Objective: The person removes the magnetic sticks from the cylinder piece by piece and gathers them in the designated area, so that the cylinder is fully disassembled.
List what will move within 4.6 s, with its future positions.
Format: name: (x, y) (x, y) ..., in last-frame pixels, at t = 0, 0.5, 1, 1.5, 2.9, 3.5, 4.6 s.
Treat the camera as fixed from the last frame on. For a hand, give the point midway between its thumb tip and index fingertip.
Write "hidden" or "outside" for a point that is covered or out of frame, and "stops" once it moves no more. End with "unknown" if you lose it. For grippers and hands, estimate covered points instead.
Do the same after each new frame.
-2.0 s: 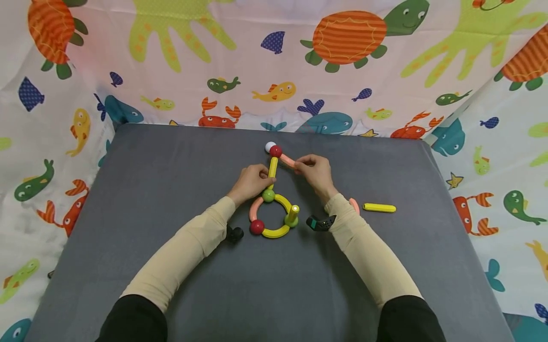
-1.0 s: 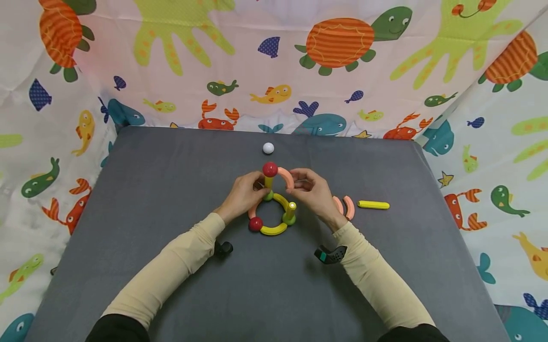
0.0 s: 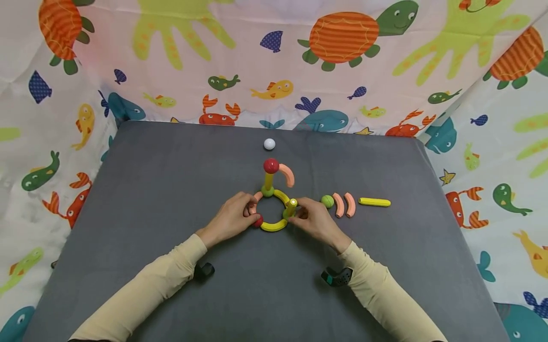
red ball: (271, 165) (271, 165) (271, 165) (271, 165) (288, 168) (294, 212) (253, 225)
pink curved stick: (289, 174) (289, 174) (289, 174) (289, 174) (290, 188) (284, 230) (244, 225)
yellow straight stick: (269, 181) (269, 181) (269, 181) (269, 181) (282, 181) (284, 211) (265, 217)
yellow straight stick: (290, 207) (289, 208) (368, 201) (367, 206) (373, 206) stops
yellow straight stick: (375, 201) (375, 201) (372, 196) (369, 190) (373, 192) stops
green ball: (268, 191) (268, 191) (268, 191) (268, 191) (277, 191) (277, 211) hidden
green ball: (289, 216) (289, 216) (289, 216) (289, 216) (257, 215) (250, 195) (252, 187)
red ball: (258, 220) (257, 220) (256, 221) (257, 220) (246, 187) (276, 182) (281, 181)
pink curved stick: (256, 199) (256, 199) (256, 199) (256, 199) (262, 183) (283, 192) (286, 191)
yellow curved stick: (282, 196) (282, 196) (282, 196) (282, 196) (273, 210) (259, 211) (255, 204)
yellow curved stick: (274, 226) (274, 226) (274, 226) (274, 226) (243, 195) (259, 182) (265, 178)
left hand: (261, 207) (263, 211) (261, 211) (261, 212) (258, 211) (252, 194) (254, 189)
right hand: (290, 212) (290, 213) (371, 203) (367, 201) (291, 190) (282, 209) (268, 216)

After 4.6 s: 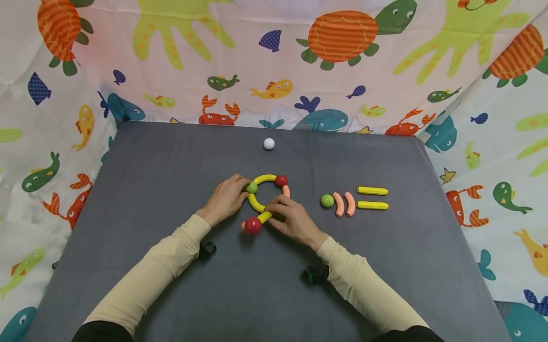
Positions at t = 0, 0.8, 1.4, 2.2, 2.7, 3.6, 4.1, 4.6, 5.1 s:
red ball: (253, 225) (282, 189) (290, 186) (278, 189) stops
pink curved stick: (244, 225) (283, 179) (276, 183) (263, 184) (238, 180) (185, 192) stops
yellow straight stick: (265, 217) (278, 201) (282, 199) (276, 203) stops
left hand: (254, 189) (259, 182) (281, 187) (268, 189) (243, 185) (245, 188) (275, 203) (255, 188) (256, 188)
right hand: (268, 216) (278, 206) (281, 205) (273, 188) (273, 188) (275, 186) (278, 187) (277, 188) (279, 184)

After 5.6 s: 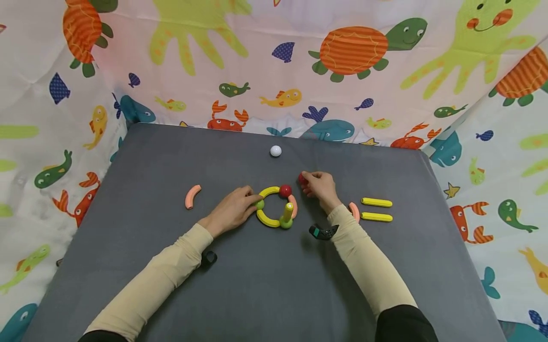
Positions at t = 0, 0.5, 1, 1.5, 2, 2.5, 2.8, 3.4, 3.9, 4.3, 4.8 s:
red ball: (303, 178) (287, 150) stops
yellow straight stick: (288, 212) (288, 212) (294, 205) (315, 190) (371, 200) (371, 199) (377, 198) stops
green ball: (286, 222) (292, 216) (292, 213) (293, 214) (293, 214) (293, 214) (295, 206) (297, 205) (297, 205) (295, 204) (284, 227)
green ball: (259, 203) (261, 215) (263, 221) (262, 222) (261, 220) (263, 220) (271, 224) (274, 225) (262, 220) (262, 219) (255, 200)
red ball: (285, 191) (275, 190) (271, 192) (270, 192) (270, 192) (270, 192) (266, 193) (268, 195) (268, 190) (269, 191) (285, 195)
pink curved stick: (294, 204) (287, 197) (284, 196) (286, 198) (286, 198) (286, 198) (284, 194) (285, 194) (285, 192) (285, 191) (292, 207)
yellow curved stick: (267, 220) (276, 226) (280, 227) (279, 226) (279, 226) (279, 226) (284, 225) (282, 227) (288, 228) (294, 222) (266, 232)
yellow curved stick: (269, 191) (263, 196) (262, 201) (259, 201) (259, 201) (261, 200) (262, 203) (265, 204) (260, 198) (261, 198) (270, 191)
left hand: (263, 202) (265, 216) (266, 223) (266, 223) (266, 223) (266, 222) (272, 226) (278, 226) (267, 219) (265, 216) (260, 200)
right hand: (305, 175) (301, 204) (292, 209) (319, 197) (380, 202) (368, 201) (292, 224) (282, 227) (287, 227) (302, 207) (286, 227)

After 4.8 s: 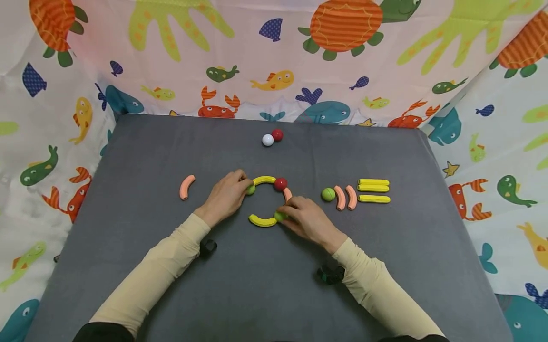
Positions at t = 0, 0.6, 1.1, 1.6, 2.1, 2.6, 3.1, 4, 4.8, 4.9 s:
green ball: (280, 216) (275, 216) (273, 217) (274, 216) (275, 215) (275, 215) (273, 217) (241, 167) (250, 144) (250, 144)
green ball: (249, 189) (249, 183) (249, 183) (249, 183) (249, 183) (249, 183) (253, 180) (262, 180) stops
red ball: (280, 183) (280, 186) (282, 185) (282, 185) (282, 185) (282, 185) (285, 188) (291, 195) stops
pink curved stick: (288, 195) (286, 194) (286, 195) (287, 193) (287, 193) (287, 192) (287, 196) hidden (287, 215) (286, 215)
yellow curved stick: (262, 221) (267, 221) (263, 219) (230, 200) (206, 181) (199, 182) (193, 188) stops
yellow curved stick: (264, 180) (266, 178) (266, 178) (266, 178) (266, 178) (266, 178) (271, 178) (279, 182) stops
left hand: (255, 189) (265, 223) (261, 220) (236, 208) (207, 188) (200, 186) (265, 211) (246, 170) (248, 170) (252, 177)
right hand: (282, 215) (273, 217) (270, 217) (273, 216) (273, 216) (274, 214) (281, 213) (277, 221) (290, 203) (291, 198)

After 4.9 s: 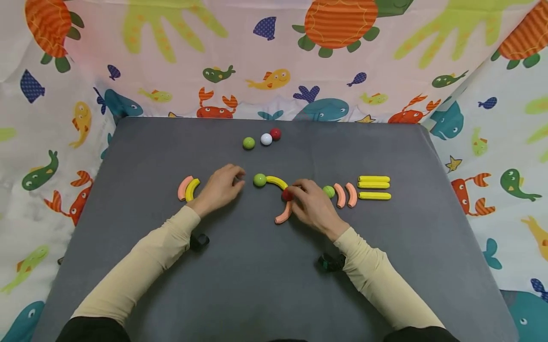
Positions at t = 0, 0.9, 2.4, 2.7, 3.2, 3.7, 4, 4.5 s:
green ball: (259, 180) (261, 189) (259, 149) stops
red ball: (287, 196) hidden hidden (280, 215) stops
pink curved stick: (284, 214) (290, 224) (281, 224) (267, 212) (270, 213) (262, 211) (261, 209) (234, 193)
yellow curved stick: (277, 181) (274, 188) (286, 187) (289, 197) (292, 214) (302, 194) stops
left hand: (250, 176) (267, 190) (256, 178) (265, 207) (272, 212) (265, 212) (261, 202) (235, 190)
right hand: (289, 197) (272, 189) (287, 211) (279, 216) stops

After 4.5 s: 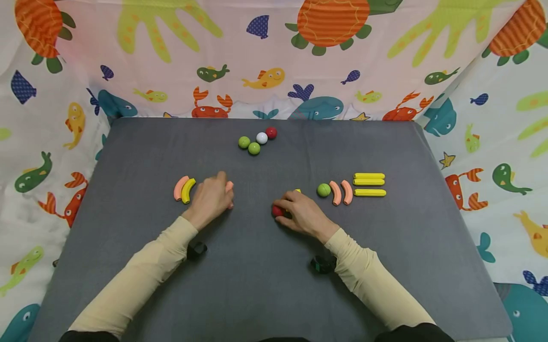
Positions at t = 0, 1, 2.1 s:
red ball: (277, 210) (277, 205) (239, 151)
pink curved stick: (230, 192) (191, 194) hidden
yellow curved stick: (297, 191) (288, 205) (277, 212)
left hand: (230, 189) (264, 202) (245, 152)

